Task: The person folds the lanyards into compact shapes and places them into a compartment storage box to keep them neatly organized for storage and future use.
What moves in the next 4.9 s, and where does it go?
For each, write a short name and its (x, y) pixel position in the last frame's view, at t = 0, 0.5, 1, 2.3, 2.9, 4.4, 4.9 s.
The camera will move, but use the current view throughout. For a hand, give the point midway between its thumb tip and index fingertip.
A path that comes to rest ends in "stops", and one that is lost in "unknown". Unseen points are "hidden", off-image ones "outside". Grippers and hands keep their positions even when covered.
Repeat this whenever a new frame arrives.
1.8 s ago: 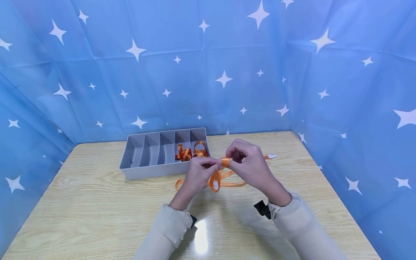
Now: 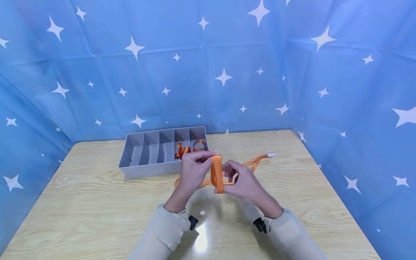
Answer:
orange lanyard: (218, 175) (219, 175) (217, 174) (217, 175) (220, 174) (225, 165) (223, 164)
left hand: (221, 156) (226, 159) (224, 158) (218, 158) (221, 163) (227, 166) (225, 167)
right hand: (222, 182) (218, 184) (217, 185) (220, 184) (224, 178) (229, 164) (226, 165)

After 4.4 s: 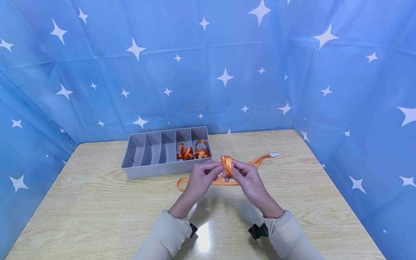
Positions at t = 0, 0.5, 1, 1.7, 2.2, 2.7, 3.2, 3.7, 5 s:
orange lanyard: (227, 165) (225, 164) (223, 164) (222, 163) (222, 161) (217, 156) (197, 145) (183, 142) (169, 146)
left hand: (229, 166) (226, 167) (230, 170) (230, 168) (229, 167) (222, 163) (203, 150) (188, 146) (172, 148)
right hand: (231, 165) (228, 165) (225, 167) (225, 167) (227, 165) (228, 161) (221, 156) (216, 149) (210, 148)

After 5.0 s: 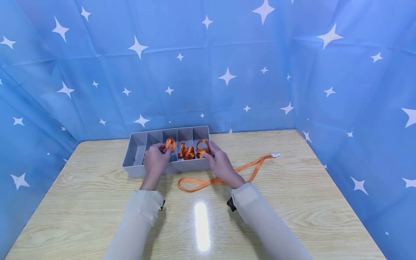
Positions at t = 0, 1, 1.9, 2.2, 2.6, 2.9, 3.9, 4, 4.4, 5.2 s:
orange lanyard: (220, 181) (220, 181) (220, 181) (220, 181) (220, 181) (220, 181) (226, 181) (226, 182) (228, 186) (228, 179)
left hand: (174, 148) (176, 149) (199, 154) (212, 162) (220, 170) (222, 172) (220, 183) stops
right hand: (212, 147) (212, 147) (225, 150) (234, 152) (240, 154) (246, 160) (252, 170) (252, 171) (251, 176) (253, 177)

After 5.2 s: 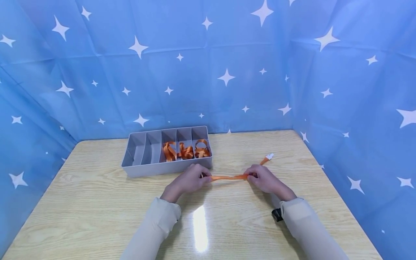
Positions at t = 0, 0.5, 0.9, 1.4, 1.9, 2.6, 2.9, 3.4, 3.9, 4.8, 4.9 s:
orange lanyard: (228, 178) (229, 173) (230, 171) (228, 168) (228, 163) (230, 163) (230, 164) (230, 163) (228, 162) stops
left hand: (217, 180) (220, 177) (220, 176) (222, 176) (227, 173) (230, 174) (231, 174) (232, 162) (233, 162) (233, 169) (233, 169)
right hand: (251, 177) (255, 174) (252, 174) (254, 166) (248, 158) (245, 153) (241, 153) (236, 148) (231, 149) stops

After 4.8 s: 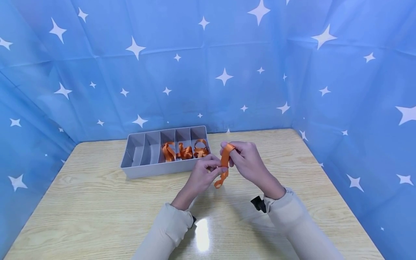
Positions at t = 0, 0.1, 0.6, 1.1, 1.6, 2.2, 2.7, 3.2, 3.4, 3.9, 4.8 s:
orange lanyard: (225, 162) (224, 162) (220, 167) (218, 167) (218, 171) (220, 170) (219, 169) (218, 172) (217, 174) stops
left hand: (232, 169) (232, 168) (227, 162) (220, 156) (220, 153) (223, 153) (225, 154) (222, 154) (221, 153) (220, 155) (217, 157)
right hand: (227, 151) (227, 151) (228, 155) (227, 173) (226, 182) (222, 174) (219, 173) (218, 176) (218, 176) (217, 180) (218, 182)

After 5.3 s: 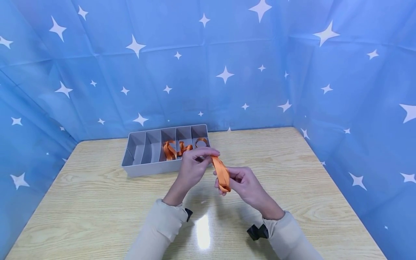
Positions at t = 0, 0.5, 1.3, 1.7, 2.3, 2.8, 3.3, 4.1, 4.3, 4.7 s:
orange lanyard: (222, 175) (228, 172) (230, 166) (228, 165) (226, 166) (224, 164) (222, 164) (219, 159) (218, 157) (214, 155)
left hand: (221, 156) (225, 160) (230, 165) (230, 166) (228, 167) (230, 169) (230, 170) (226, 164) (225, 164) (220, 162)
right hand: (222, 177) (228, 170) (231, 162) (229, 162) (227, 164) (226, 165) (224, 164) (223, 163) (225, 160) (224, 159)

